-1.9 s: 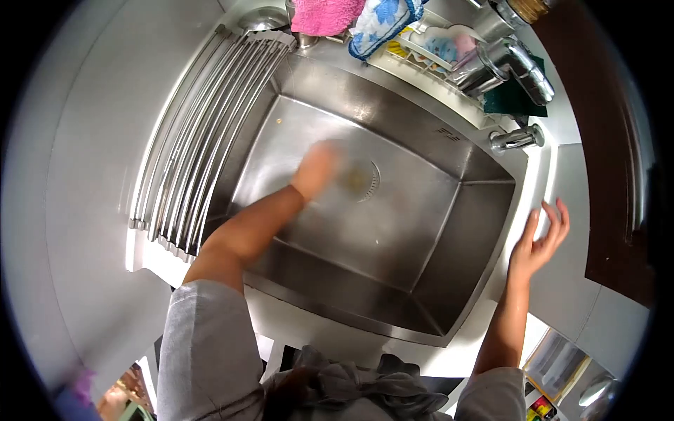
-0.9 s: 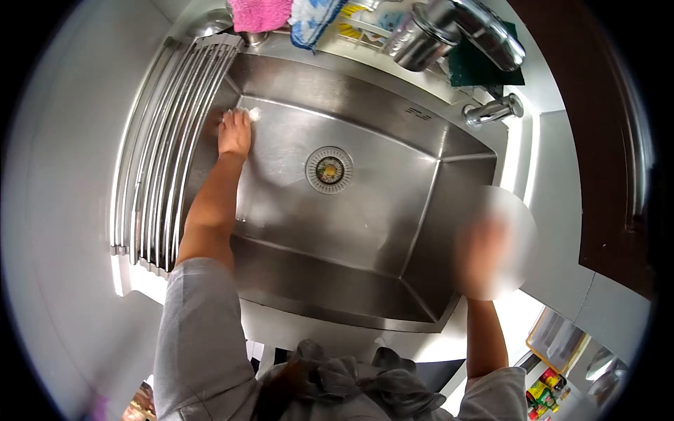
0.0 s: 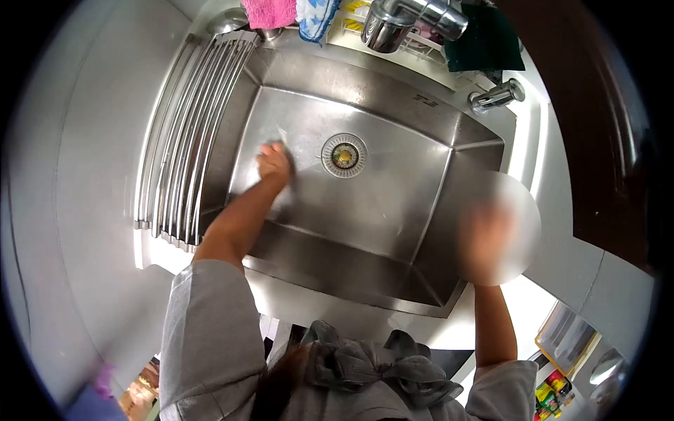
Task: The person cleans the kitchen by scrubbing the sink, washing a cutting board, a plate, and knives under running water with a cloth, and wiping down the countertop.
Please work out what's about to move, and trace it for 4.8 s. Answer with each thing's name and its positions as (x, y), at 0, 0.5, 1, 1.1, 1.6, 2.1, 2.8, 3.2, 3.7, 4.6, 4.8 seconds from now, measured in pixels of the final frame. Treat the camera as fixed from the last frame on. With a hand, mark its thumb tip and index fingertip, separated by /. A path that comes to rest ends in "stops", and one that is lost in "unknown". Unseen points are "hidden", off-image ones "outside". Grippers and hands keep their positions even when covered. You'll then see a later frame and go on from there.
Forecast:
small white cloth: (265, 151) (308, 190) (355, 233) (386, 194) (403, 185) (420, 176) hidden hidden (413, 237) (445, 280) (497, 319)
left hand: (281, 160)/(273, 151) (299, 158)/(299, 149) (355, 220)/(370, 218) (376, 187)/(386, 180) (357, 152)/(366, 144) (414, 190)/(422, 184) (537, 117)/(543, 109) (515, 191)/(521, 185) (415, 245)/(424, 238) (283, 249)/(281, 241) (285, 252)/(281, 248)
right hand: (475, 216)/(478, 215) (477, 215)/(481, 215) (477, 217)/(481, 217) (477, 217)/(482, 217) (477, 217)/(480, 215) (474, 216)/(478, 214) (479, 220)/(487, 216) (495, 239)/(501, 239) (425, 289)/(442, 274) (442, 293)/(452, 275) (496, 322)/(504, 314)

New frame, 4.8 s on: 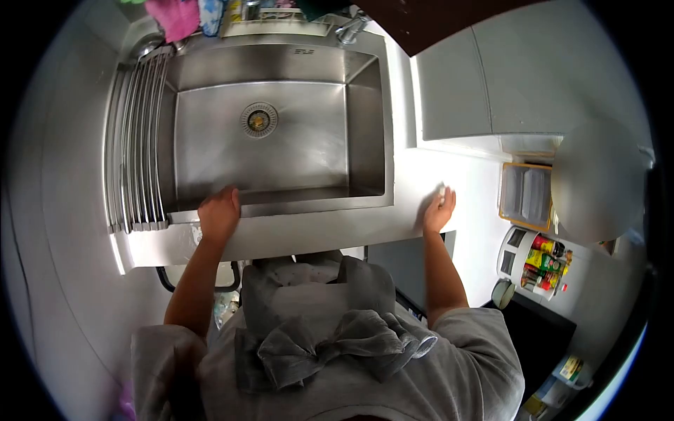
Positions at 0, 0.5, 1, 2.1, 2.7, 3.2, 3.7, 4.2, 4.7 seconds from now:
small white cloth: (441, 194) (335, 207) (262, 101) (241, 75) (247, 76) (242, 86) (247, 105) (266, 104) (255, 96)
left hand: (234, 192)/(231, 193) (234, 193)/(230, 198) (199, 46)/(197, 25) (233, 71)/(236, 72) (246, 65)/(248, 68) (190, 28)/(194, 23) (202, 29)/(208, 14) (201, 22)/(201, 14) (208, 100)/(209, 98)
right hand: (441, 195)/(446, 187) (331, 219)/(323, 211) (261, 86)/(254, 85) (256, 75)/(252, 75) (250, 67)/(249, 67) (257, 65)/(238, 66) (249, 79)/(236, 87) (263, 81)/(262, 75) (248, 52)/(251, 73)

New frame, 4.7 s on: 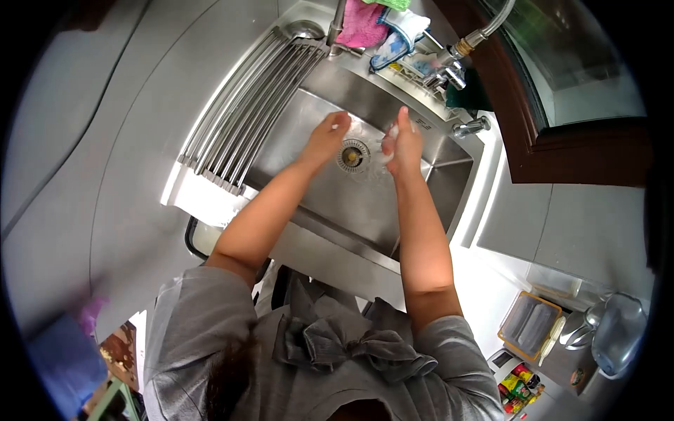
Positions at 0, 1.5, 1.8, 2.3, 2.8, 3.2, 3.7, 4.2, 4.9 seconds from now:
small white cloth: (390, 144) (380, 198) (247, 301) (153, 385) (149, 392) (131, 378) (139, 323) (136, 324) (239, 349)
white plate with orange rim: hidden (79, 291) (79, 291) (79, 291) (80, 286) (78, 314) (182, 387) (373, 292) (339, 157)
pointed knife with wooden handle: hidden (111, 306) (111, 306) (111, 306) (111, 306) (111, 306) (111, 306) (113, 326) (223, 308)
left hand: (351, 120)/(346, 117) (241, 311)/(219, 299) (204, 349)/(193, 335) (148, 386)/(147, 379) (145, 394)/(145, 388) (129, 377)/(129, 372) (127, 318)/(128, 313) (120, 315)/(123, 311) (246, 332)/(246, 321)
right hand: (405, 107)/(397, 124) (371, 207)/(377, 189) (248, 309)/(237, 290) (128, 358)/(125, 348) (84, 283)/(85, 279) (85, 317)/(86, 309) (210, 409)/(212, 397) (394, 320)/(404, 311) (353, 174)/(356, 172)

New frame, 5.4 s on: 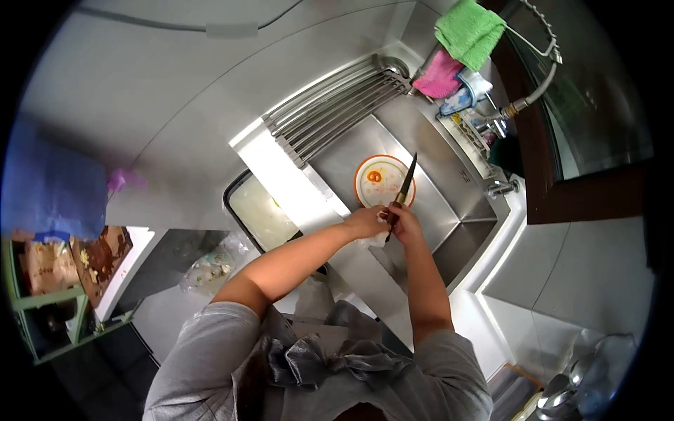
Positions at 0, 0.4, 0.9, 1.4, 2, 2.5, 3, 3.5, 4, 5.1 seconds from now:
small white cloth: (374, 236) (332, 206) (281, 232) (151, 292) (110, 270) (141, 296) (244, 234) outside (275, 208) (133, 213)
pointed knife with wooden handle: (402, 194) (391, 195) (332, 239) hidden hidden hidden hidden hidden hidden hidden
cleaver with wooden handle: (89, 232) (89, 232) (89, 232) (89, 232) (85, 242) (185, 293) (389, 198) (382, 181) (327, 201) hidden
piece of ginger root: (93, 276) (93, 276) (93, 276) (93, 276) (92, 275) (123, 286) (242, 210) hidden hidden hidden
left hand: (390, 229)/(383, 211) (325, 191)/(328, 195) (252, 229)/(271, 227) (123, 295)/(130, 292) (96, 279)/(91, 277) (128, 293)/(121, 281) (245, 228)/(247, 201) unknown
right hand: (391, 206)/(388, 202) (389, 200)/(395, 197) (260, 257)/(258, 221) (118, 281)/(110, 273) (98, 245)/(97, 239) (222, 321)/(217, 320) (398, 240)/(407, 239) (391, 221)/(398, 209) (297, 222)/(302, 197) (87, 248)/(84, 243)

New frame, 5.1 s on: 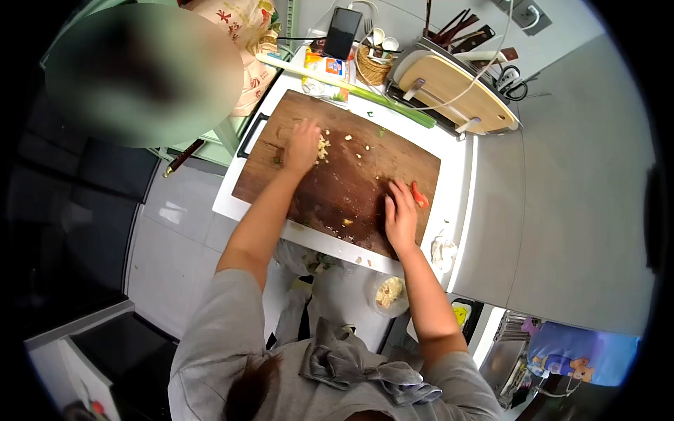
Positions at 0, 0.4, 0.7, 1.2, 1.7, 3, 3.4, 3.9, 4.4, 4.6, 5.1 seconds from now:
pile of chopped garlic: (320, 148) (317, 153) (314, 151) (312, 178) (324, 184) (307, 248) (308, 247) (305, 246) (294, 254) (302, 255) (405, 314)
left hand: (315, 127)/(312, 119) (278, 138)/(284, 127) (261, 177)/(276, 168) (312, 234)/(332, 239) (295, 206)/(316, 205) (302, 232)/(307, 230) (305, 232)/(318, 228) (301, 230)/(308, 229) (291, 237)/(296, 236) (298, 240)/(306, 240) (423, 303)/(434, 312)
right hand: (389, 199)/(391, 186) (325, 136)/(337, 120) (302, 154)/(305, 135) (299, 185)/(304, 174) (311, 175)/(317, 175) (327, 196)/(329, 178) (315, 193)/(310, 189) (330, 215)/(327, 208) (306, 225)/(302, 221) (315, 237)/(311, 233) (449, 327)/(451, 318)

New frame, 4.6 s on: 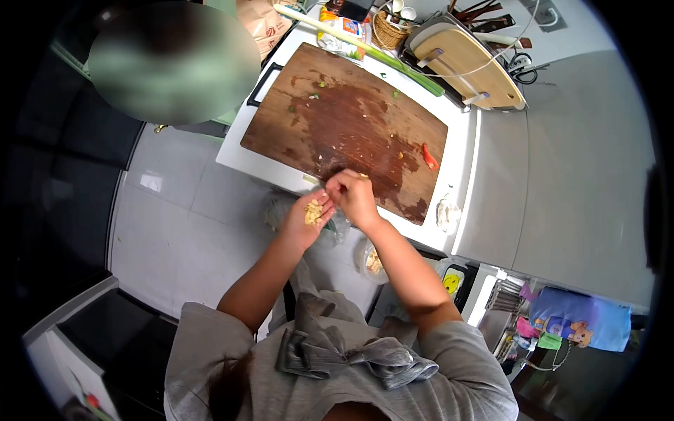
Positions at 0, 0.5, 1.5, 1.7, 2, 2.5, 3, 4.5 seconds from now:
pile of chopped garlic: (313, 212) (420, 272) outside outside outside outside outside hidden
left hand: (312, 194)/(321, 194) (440, 260)/(450, 270) outside outside outside outside/(454, 420) outside/(454, 419) (442, 335)/(447, 332)
right hand: (335, 189)/(331, 184) (466, 284)/(468, 276) outside outside outside outside outside (476, 365)/(478, 363)

